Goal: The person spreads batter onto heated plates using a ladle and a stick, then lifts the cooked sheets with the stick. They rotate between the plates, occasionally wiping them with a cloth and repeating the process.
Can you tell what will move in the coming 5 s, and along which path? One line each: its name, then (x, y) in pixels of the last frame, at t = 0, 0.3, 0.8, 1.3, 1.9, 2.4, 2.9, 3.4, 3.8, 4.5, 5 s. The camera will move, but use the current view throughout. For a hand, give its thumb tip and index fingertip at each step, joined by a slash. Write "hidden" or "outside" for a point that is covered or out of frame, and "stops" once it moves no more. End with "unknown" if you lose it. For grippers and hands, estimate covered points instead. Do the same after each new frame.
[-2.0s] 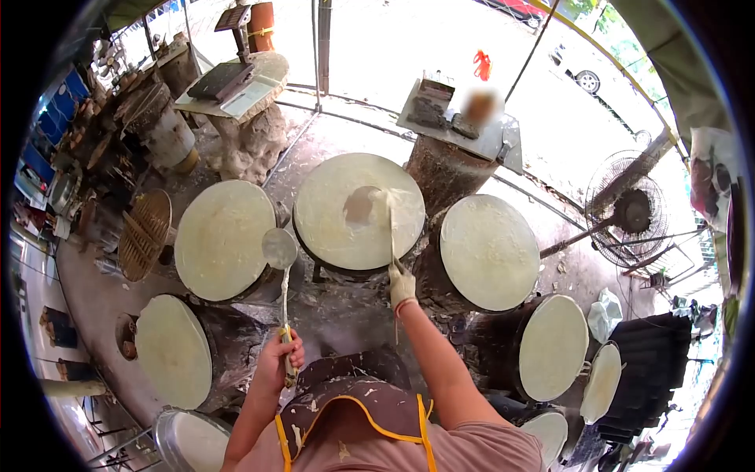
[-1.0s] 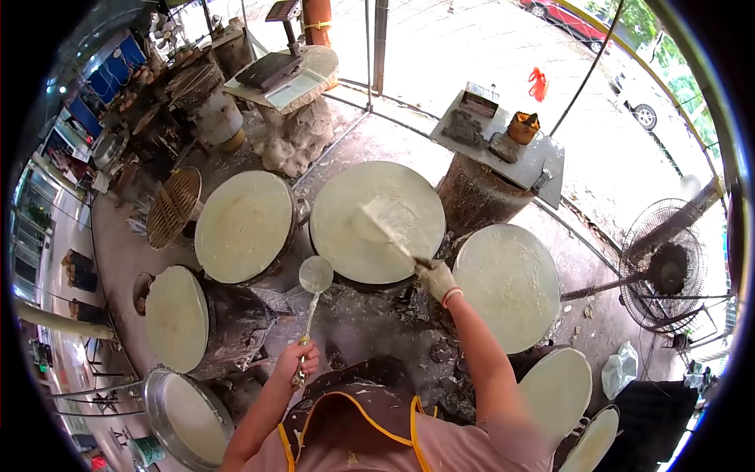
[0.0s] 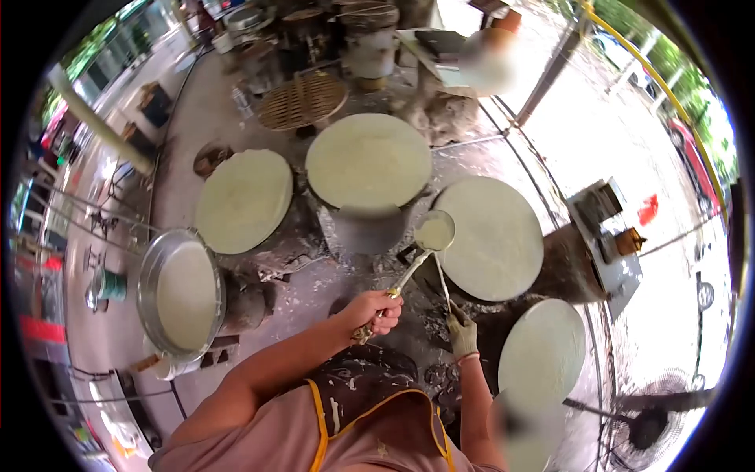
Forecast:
long-handled metal ladle: (410, 269) (224, 221) (125, 261) (152, 263) (153, 260) (183, 220) (210, 198) (179, 221) (165, 236) (165, 225) (183, 191)
flat wooden spreading stick: (447, 297) (374, 240) (282, 168) (266, 156) (273, 187) (398, 153) (424, 155) (398, 128) (338, 58) (279, 106) (295, 95)
thin round cooked sheet: (243, 201) (243, 201) (243, 201) (232, 197) (236, 190) (345, 150) (366, 160) (353, 145) (316, 103) (297, 85) (305, 100)
left hand: (391, 298)/(389, 303) (220, 256)/(227, 254) (134, 271)/(135, 272) (155, 275)/(157, 275) (155, 271)/(154, 274) (181, 233)/(184, 235) (206, 214)/(211, 214) (179, 234)/(182, 234) (166, 246)/(168, 247) (168, 235)/(168, 236) (181, 207)/(179, 209)
right hand: (448, 314)/(449, 303) (360, 263)/(362, 263) (272, 175)/(283, 178) (260, 170)/(263, 176) (266, 177)/(267, 173) (382, 156)/(383, 160) (414, 165)/(423, 170) (386, 124)/(388, 130) (327, 57)/(328, 58) (285, 100)/(287, 101) (296, 100)/(302, 103)

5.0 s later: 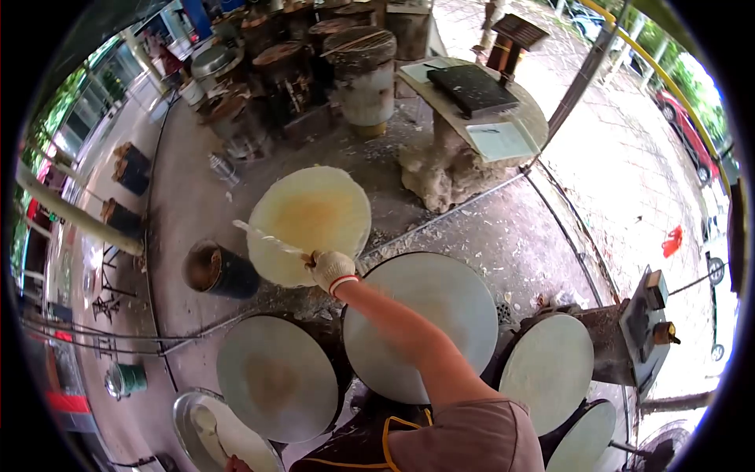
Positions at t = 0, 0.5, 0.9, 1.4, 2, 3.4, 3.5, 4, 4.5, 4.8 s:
long-handled metal ladle: (218, 439) (270, 335) (352, 312) (364, 385) (374, 339) (494, 315) (511, 317) (544, 321) (454, 378) (334, 444)
flat wooden spreading stick: (301, 254) (313, 321) (335, 325) (324, 442) (388, 404) (481, 380) (493, 379) (534, 386) (453, 433) outside
dark wiping cloth: (645, 347) (645, 347) (645, 347) (645, 347) (645, 347) (645, 347) (645, 347) (649, 342) (646, 374) (601, 391)
left hand: (229, 459)/(232, 468) (267, 391)/(280, 388) (335, 367)/(347, 370) (346, 426)/(360, 431) (368, 384)/(375, 389) (478, 349)/(485, 356) (491, 350)/(497, 355) (534, 354)/(533, 359) (442, 414)/(447, 415) (329, 470)/(336, 469)
right hand: (307, 266)/(315, 263) (340, 338)/(330, 328) (370, 349)/(370, 315) (361, 453)/(350, 420) (512, 365)/(504, 346) (608, 353)/(606, 344) (618, 362)/(619, 355) (648, 346)/(651, 354) (650, 373)/(645, 369) (604, 398)/(608, 385)

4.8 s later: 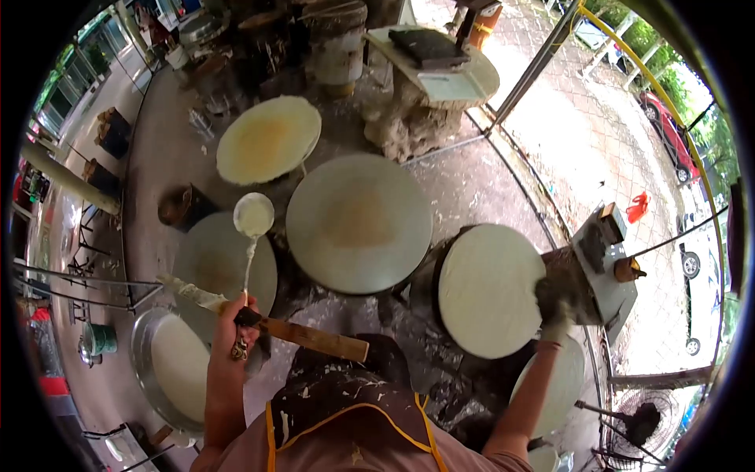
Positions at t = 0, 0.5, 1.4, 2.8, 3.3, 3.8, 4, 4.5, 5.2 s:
long-handled metal ladle: (249, 262) (180, 316) (159, 347) (157, 392) (165, 445) (152, 430) (155, 422) (219, 395) (365, 367)
flat wooden spreading stick: (262, 322) (201, 367) (182, 386) (185, 418) (192, 460) (178, 452) (185, 451) (244, 435) (368, 422)
dark wiping cloth: (554, 295) (423, 226) (314, 283) (247, 223) (179, 314) (277, 306) (272, 243) (366, 360) (607, 287)
left hand: (239, 295)/(248, 302) (177, 346)/(188, 348) (160, 370)/(168, 371) (164, 411)/(170, 408) (176, 459)/(180, 456) (160, 446)/(164, 444) (165, 441)/(169, 440) (220, 419)/(228, 419) (352, 400)/(358, 400)
right hand: (559, 302)/(562, 290) (409, 234)/(421, 218) (314, 308)/(299, 292) (230, 240)/(231, 220) (178, 330)/(171, 324) (258, 339)/(248, 319) (253, 273)/(251, 254) (388, 373)/(389, 364) (541, 329)/(533, 318)

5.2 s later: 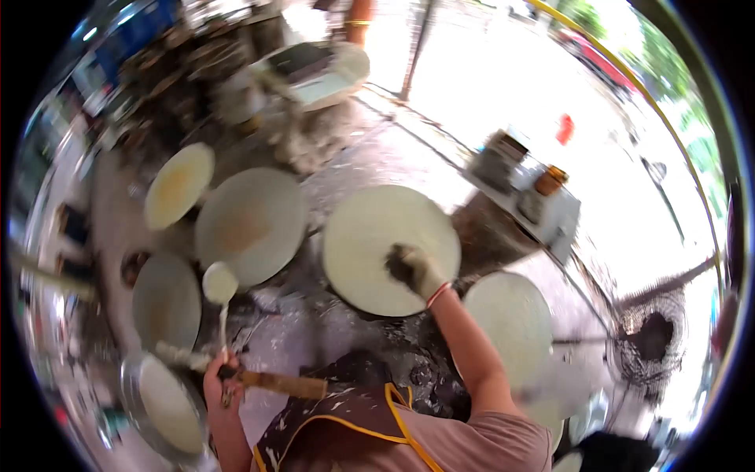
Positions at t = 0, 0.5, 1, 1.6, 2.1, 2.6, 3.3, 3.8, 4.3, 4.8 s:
long-handled metal ladle: (223, 322) (171, 412) (177, 439) (104, 427) (119, 429) (160, 331) (248, 208) (216, 192) (195, 199) (178, 224)
flat wooden spreading stick: (242, 376) (179, 425) (172, 399) (119, 419) (134, 396) (252, 353) (268, 250) (255, 240) (239, 224) (255, 222)
left hand: (219, 354)/(226, 354) (189, 432)/(198, 433) (192, 452)/(195, 453) (117, 438)/(119, 440) (132, 439)/(134, 443) (165, 352)/(163, 357) (233, 240)/(234, 228) (201, 224)/(203, 217) (175, 237)/(181, 217) (160, 261)/(164, 240)
right hand: (405, 259)/(395, 251) (195, 429)/(186, 418) (171, 398)/(175, 393) (118, 418)/(121, 420) (133, 396)/(131, 392) (268, 363)/(262, 349) (265, 260)/(274, 252) (247, 244)/(254, 240) (239, 231)/(245, 229) (248, 229)/(252, 227)

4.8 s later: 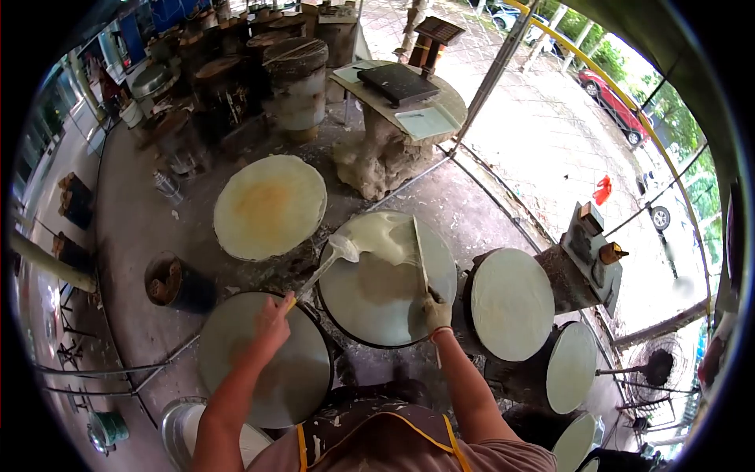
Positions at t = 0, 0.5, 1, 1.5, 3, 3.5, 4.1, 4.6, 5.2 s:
long-handled metal ladle: (316, 274) (315, 284) (305, 325) (361, 359) (244, 410) (271, 440) (396, 437) (401, 424) (386, 411)
flat wooden spreading stick: (426, 283) (401, 285) (424, 261) (404, 276) (344, 370) (405, 360) (451, 349) (464, 307) (459, 327)
left hand: (282, 319)/(292, 293) (311, 351)/(307, 337) (336, 368)/(335, 367) (377, 407)/(367, 401) (273, 462)/(273, 452) outside/(294, 471) outside/(412, 463) (414, 465)/(412, 454) (393, 450)/(392, 443)
right hand: (419, 291)/(416, 286) (412, 289)/(409, 288) (425, 275)/(423, 278) (428, 275)/(421, 276) (348, 378)/(349, 375) (394, 369)/(396, 365) (455, 361)/(454, 357) (466, 324)/(465, 314) (455, 338)/(453, 330)

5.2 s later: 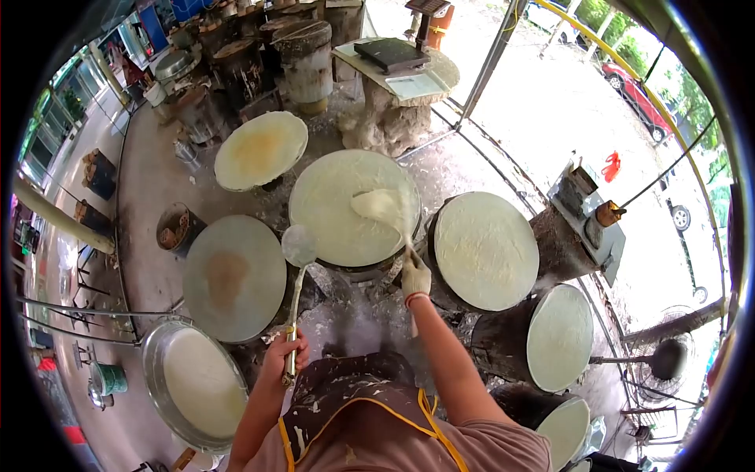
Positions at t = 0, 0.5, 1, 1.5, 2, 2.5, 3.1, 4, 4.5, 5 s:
long-handled metal ladle: (296, 293) (333, 296) (326, 256) (314, 261) (221, 266) (211, 256) (184, 270) (162, 314) (146, 353) (169, 395)
flat wooden spreading stick: (409, 248) (388, 235) (399, 267) (377, 267) (323, 274) (250, 279) (229, 284) (218, 278) (229, 268) (221, 256)
left hand: (297, 341)/(300, 335) (331, 328)/(335, 330) (342, 290)/(336, 291) (316, 299)/(319, 302) (242, 312)/(241, 312) (214, 294)/(206, 281) (185, 310)/(178, 289) (167, 355)/(160, 341) (173, 374)/(171, 369) (195, 408)/(192, 403)
right hand: (403, 258)/(404, 253) (397, 242)/(395, 237) (400, 278)/(396, 276) (386, 271)/(382, 265) (331, 288)/(329, 277) (252, 290)/(256, 285) (230, 291)/(234, 284) (224, 282)/(228, 277) (233, 272)/(234, 272) (228, 258)/(233, 262)

